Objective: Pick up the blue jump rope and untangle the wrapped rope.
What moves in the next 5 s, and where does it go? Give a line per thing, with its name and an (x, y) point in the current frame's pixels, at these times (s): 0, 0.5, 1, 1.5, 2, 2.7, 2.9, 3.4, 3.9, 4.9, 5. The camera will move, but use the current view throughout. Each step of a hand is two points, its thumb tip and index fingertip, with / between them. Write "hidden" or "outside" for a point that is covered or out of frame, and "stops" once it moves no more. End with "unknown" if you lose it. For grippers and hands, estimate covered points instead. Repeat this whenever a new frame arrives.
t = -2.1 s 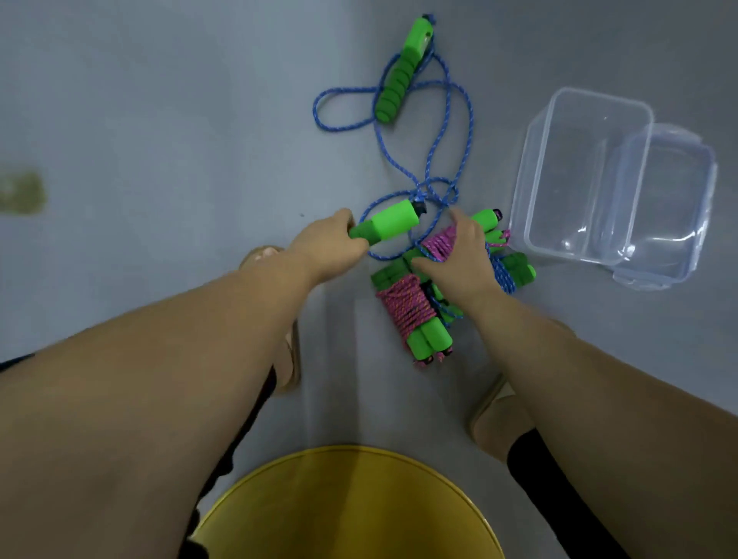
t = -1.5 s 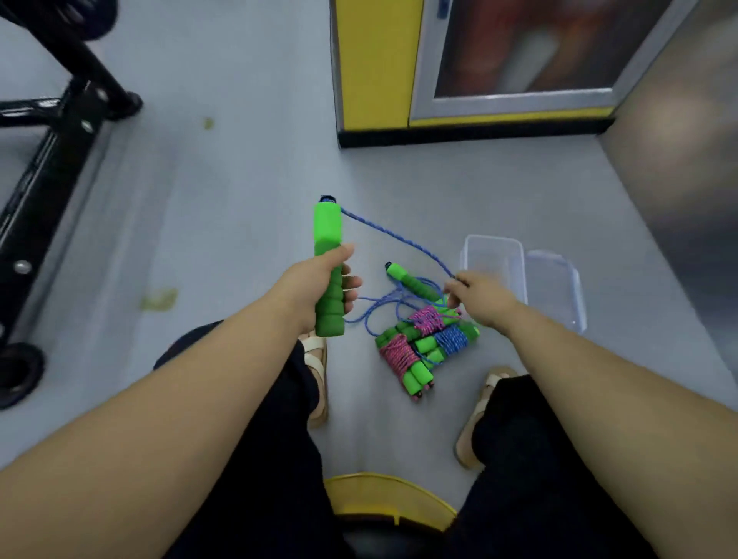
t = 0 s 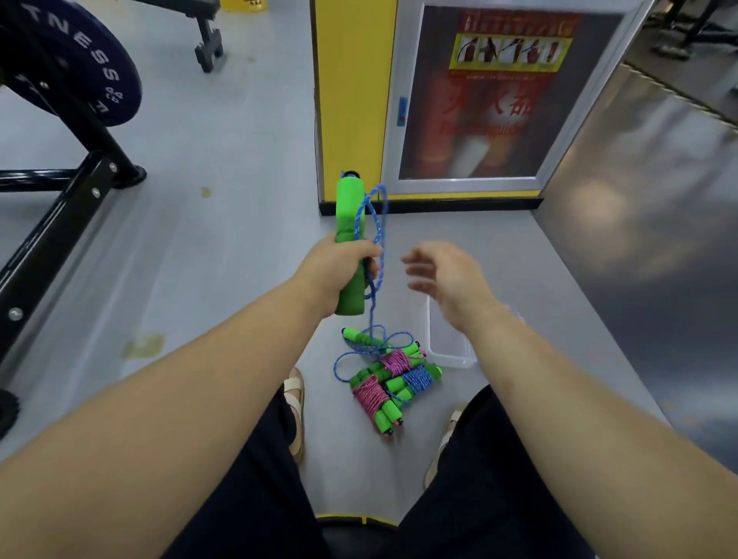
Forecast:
blue jump rope with green handles: (357, 254) (297, 274) (355, 274) (303, 276) (361, 293) (345, 318) (374, 313) (354, 243) (330, 283) (315, 276) (343, 305)
left hand: (377, 252)/(371, 252) (324, 268)/(299, 264) (375, 273)/(370, 268) (306, 263)/(296, 265) (373, 296)/(366, 285) (367, 327)/(367, 316) (398, 324)/(401, 312) (361, 217)/(353, 217) (337, 301)/(345, 278) (332, 262)/(325, 269) (359, 290)/(346, 304)
right hand: (414, 253)/(406, 253) (420, 306)/(416, 321) (412, 257)/(401, 262) (400, 342)/(396, 306) (365, 258)/(378, 257) (381, 287)/(375, 318) (384, 229)/(375, 257) (338, 375)/(332, 354) (385, 206)/(375, 231) (392, 304)/(396, 329) (398, 260)/(400, 285)

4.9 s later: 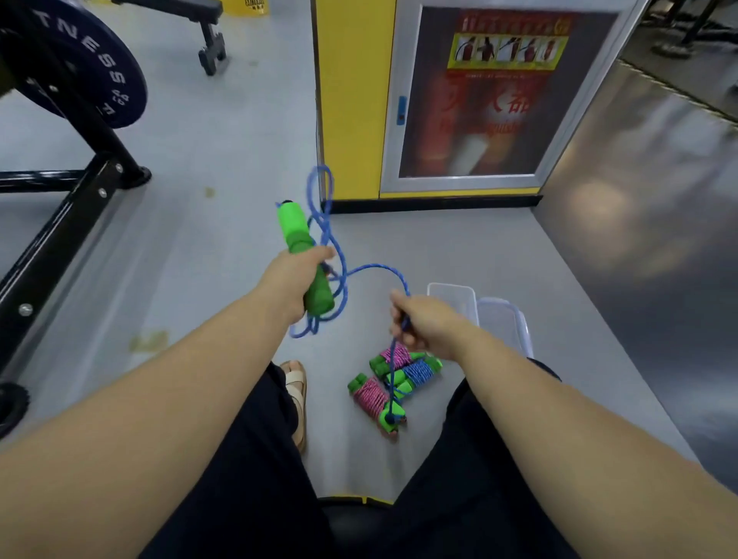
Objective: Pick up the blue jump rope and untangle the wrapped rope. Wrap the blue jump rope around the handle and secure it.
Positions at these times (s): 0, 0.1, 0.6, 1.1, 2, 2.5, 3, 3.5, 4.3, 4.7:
blue jump rope with green handles: (317, 265) (344, 293) (357, 274) (349, 253) (360, 311) (368, 270) (351, 285) (364, 266) (344, 269) (264, 178)
left hand: (334, 252)/(326, 259) (359, 278)/(347, 292) (382, 274)/(382, 267) (362, 242)/(355, 248) (346, 267)/(332, 284) (338, 267)/(300, 264) (306, 270)/(282, 273) (371, 241)/(371, 263) (357, 296)/(365, 279) (276, 157)/(281, 174)
right hand: (392, 293)/(395, 316) (397, 250)/(398, 273) (383, 218)/(382, 231) (384, 354)/(381, 330) (402, 249)/(396, 275) (421, 216)/(417, 239) (401, 232)/(396, 255) (386, 234)/(365, 249) (415, 264)/(423, 237) (421, 298)/(421, 313)

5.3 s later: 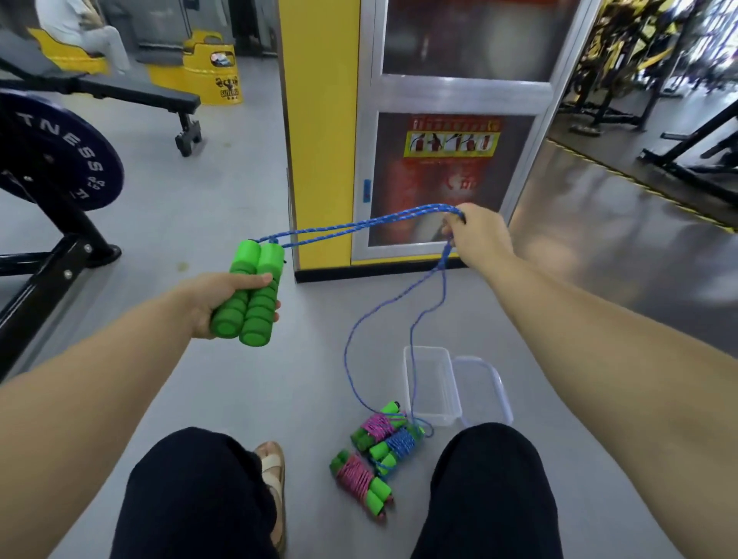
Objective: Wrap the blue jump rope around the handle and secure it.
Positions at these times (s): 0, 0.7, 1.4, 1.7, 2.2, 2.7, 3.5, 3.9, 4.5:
blue jump rope with green handles: (259, 288) (344, 363) (337, 338) (367, 335) (413, 372) (393, 340) (420, 374) (419, 356) (384, 347)
left hand: (274, 281)/(277, 291) (355, 381)/(359, 379) (354, 339)/(354, 345) (342, 346)/(341, 340) (395, 380)/(400, 345) (399, 370)/(406, 333) (397, 381)/(397, 347) (414, 396)/(404, 351) (405, 376)/(392, 337)
right hand: (449, 216)/(444, 228) (384, 347)/(375, 310) (379, 364)/(380, 370) (362, 352)/(370, 355) (412, 337)/(411, 347) (408, 367)/(391, 361) (397, 347)/(409, 332) (425, 333)/(435, 344) (398, 343)/(376, 343)

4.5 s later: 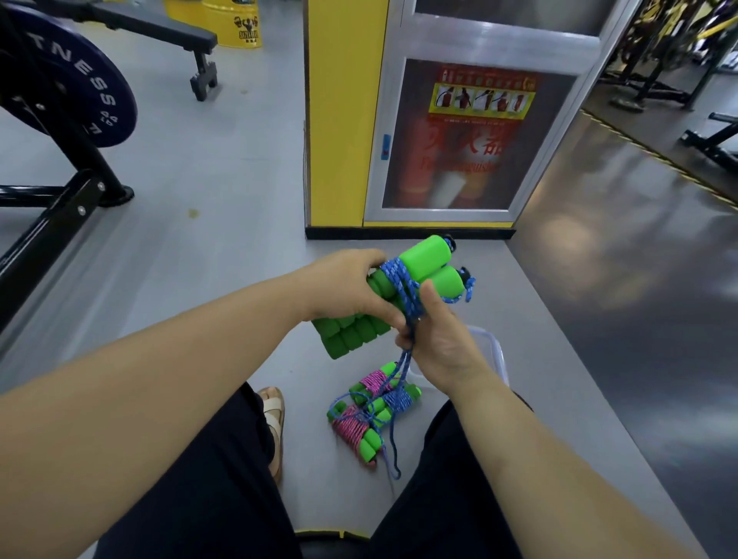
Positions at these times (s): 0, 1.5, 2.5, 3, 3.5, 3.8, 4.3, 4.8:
blue jump rope with green handles: (392, 292) (408, 297) (427, 339) (406, 333) (414, 314) (417, 263) (394, 290) (430, 342)
left hand: (411, 322)/(400, 284) (400, 338)/(408, 335) (373, 309)/(425, 295) (366, 312)/(417, 287) (363, 313)/(422, 282) (381, 291)/(417, 253) (363, 285)/(396, 260) (384, 316)/(411, 292)
right hand: (407, 285)/(384, 289) (422, 296)/(412, 311) (409, 291)/(416, 296) (409, 304)/(414, 318) (414, 314)/(408, 295) (408, 294)/(400, 295) (390, 306)/(387, 296) (411, 303)/(421, 302)

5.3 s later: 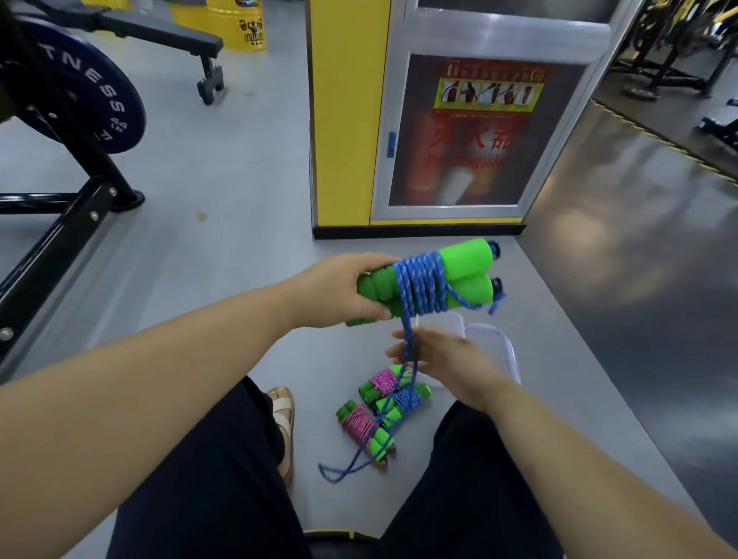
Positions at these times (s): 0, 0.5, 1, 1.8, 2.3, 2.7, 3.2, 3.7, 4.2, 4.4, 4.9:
blue jump rope with green handles: (424, 284) (372, 294) (442, 346) (397, 314) (459, 358) (457, 281) (449, 278) (381, 353) (383, 335) (406, 351) (372, 320)
left hand: (390, 310)/(412, 265) (338, 295)/(355, 274) (397, 338)/(411, 298) (362, 320)/(368, 306) (419, 365)/(423, 315) (423, 327)/(426, 290) (418, 314)/(403, 286) (403, 342)/(411, 349) (411, 342)/(412, 312) (412, 379)/(431, 334) (395, 321)/(395, 279)
right hand: (411, 334)/(392, 341) (376, 346)/(392, 351) (422, 302)/(416, 302) (381, 343)/(401, 342) (412, 317)/(416, 310) unknown

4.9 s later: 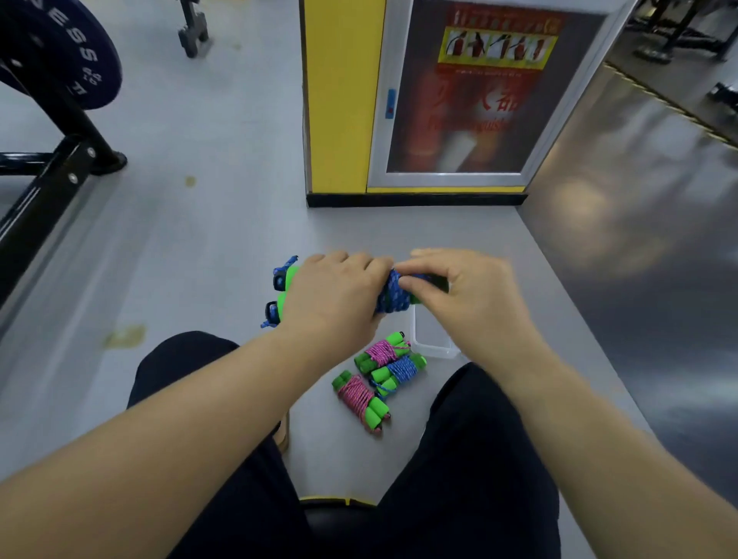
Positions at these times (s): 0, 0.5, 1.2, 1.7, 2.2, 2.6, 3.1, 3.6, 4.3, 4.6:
blue jump rope with green handles: (369, 290) (369, 281) (378, 301) (373, 323) (378, 327) (380, 330) (378, 342) (377, 345) (374, 339) (377, 338)
left hand: (393, 292)/(394, 247) (386, 277)/(398, 215) (429, 290)/(402, 252) (425, 311)/(390, 276) (430, 315)/(402, 270) (430, 309)/(401, 276) (428, 322)/(401, 287) (427, 329)/(398, 291) (419, 328)/(391, 285) (426, 329)/(392, 284)
right hand: (401, 278)/(392, 264) (412, 261)/(442, 232) (417, 263)/(436, 229) (410, 294)/(391, 276) (437, 267)/(435, 250) (434, 285)/(435, 281) (423, 303)/(422, 283) (416, 310)/(415, 302) (418, 307)/(420, 288) (423, 310)/(435, 294)

